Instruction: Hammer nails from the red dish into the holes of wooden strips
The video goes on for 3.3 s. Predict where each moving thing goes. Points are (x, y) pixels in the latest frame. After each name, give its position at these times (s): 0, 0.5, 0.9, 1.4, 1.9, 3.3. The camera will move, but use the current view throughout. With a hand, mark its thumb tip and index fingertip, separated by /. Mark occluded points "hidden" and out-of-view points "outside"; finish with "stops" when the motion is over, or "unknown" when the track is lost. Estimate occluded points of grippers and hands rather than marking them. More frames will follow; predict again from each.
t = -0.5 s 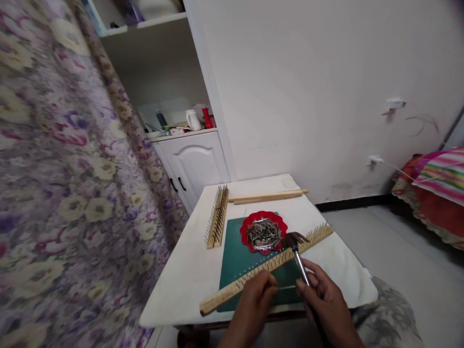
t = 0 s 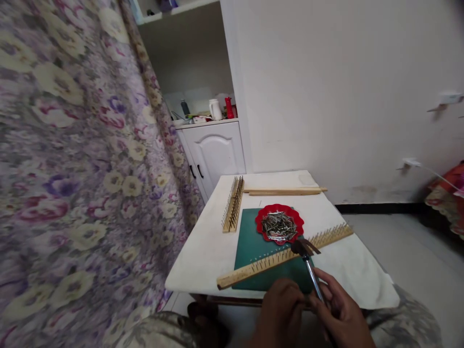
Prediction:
claw hammer with steel shaft: (310, 270) (303, 274) (301, 271) (298, 271) (259, 274) (300, 270)
small metal nail: (271, 273) (245, 272) (247, 267) (249, 266) (249, 268) hidden
left hand: (302, 303)/(307, 310) (246, 276)/(247, 279) (245, 265)/(247, 270) (246, 266)/(249, 269) (246, 268)/(249, 271) (244, 280)/(245, 268)
right hand: (310, 290)/(309, 269) (304, 296)/(302, 276) (303, 292)/(302, 274) (301, 291)/(298, 272) (263, 297)/(255, 274) (303, 291)/(300, 275)

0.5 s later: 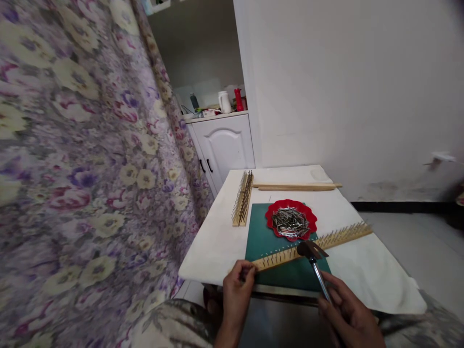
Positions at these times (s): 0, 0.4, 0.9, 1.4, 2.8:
claw hammer with steel shaft: (318, 273) (315, 269) (312, 269) (271, 269) (314, 268)
left hand: (256, 270)/(257, 274) (256, 260)/(257, 264) (256, 260)/(259, 264) (257, 263)/(260, 265) (254, 274)/(256, 263)
right hand: (320, 296)/(316, 274) (318, 291)/(317, 273) (316, 290)/(311, 270) (275, 293)/(267, 269) (318, 290)/(313, 273)

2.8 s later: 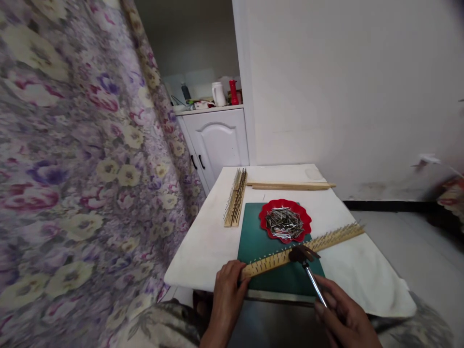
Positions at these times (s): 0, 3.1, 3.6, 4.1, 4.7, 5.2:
claw hammer with steel shaft: (310, 275) hidden (339, 278) (344, 290) (330, 287) (328, 284)
small metal nail: hidden hidden hidden (343, 327) (255, 271) (257, 267)
left hand: (246, 279)/(248, 267) (284, 218)/(288, 222) (338, 322)/(350, 336) (351, 339)/(345, 338) (253, 271)/(256, 277) (256, 269)/(258, 275)

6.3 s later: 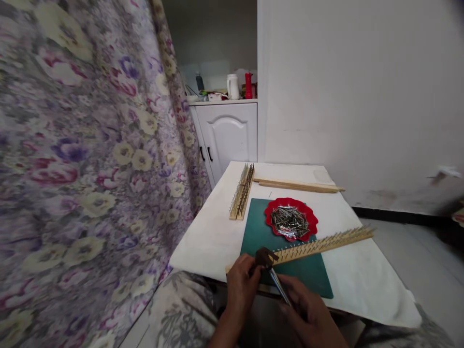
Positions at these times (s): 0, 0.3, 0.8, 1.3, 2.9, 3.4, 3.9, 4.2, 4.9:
claw hammer with steel shaft: (274, 276) (271, 276) (277, 275) (271, 276) hidden (338, 264) (333, 277) (326, 280) (322, 278)
small metal nail: hidden hidden hidden hidden hidden (314, 259) (320, 306) (314, 305) (256, 257)
left hand: (256, 266)/(259, 272) (255, 267)/(257, 273) (258, 265)/(261, 269) (254, 266)/(256, 274) (284, 224)/(287, 228) (306, 261)/(317, 268) (320, 307)/(315, 308) (311, 305)/(311, 308) (254, 258)/(258, 263)

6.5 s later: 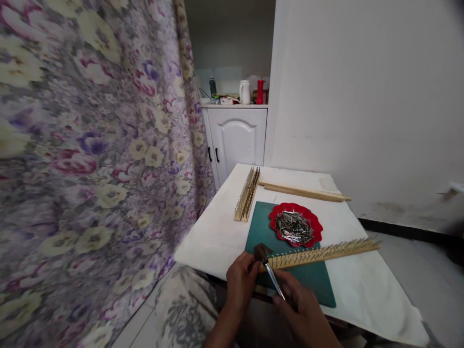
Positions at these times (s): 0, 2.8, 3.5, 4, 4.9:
claw hammer with steel shaft: (270, 273) hidden (330, 281) (326, 286) (302, 284)
small metal nail: hidden (309, 239) (315, 309) (258, 267) (259, 263)
left hand: (256, 263)/(256, 271) (301, 240)/(307, 246) (318, 312)/(311, 311) (257, 269)/(259, 275) (258, 267)/(260, 272)

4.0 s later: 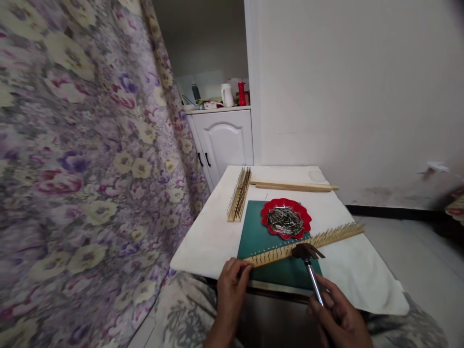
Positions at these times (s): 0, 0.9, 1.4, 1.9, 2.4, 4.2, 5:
claw hammer with steel shaft: (311, 274) (289, 276) (262, 277) (262, 274) (263, 273) hidden hidden
left hand: (249, 267)/(251, 272) (251, 264)/(253, 269) (247, 268)/(249, 275) (248, 267)/(250, 274) (248, 267)/(250, 274) (278, 225)/(280, 227) (279, 221)/(283, 224)
right hand: (312, 297)/(311, 276) (295, 301)/(288, 279) (270, 306)/(260, 280) (271, 302)/(261, 276) (271, 299)/(262, 275) unknown

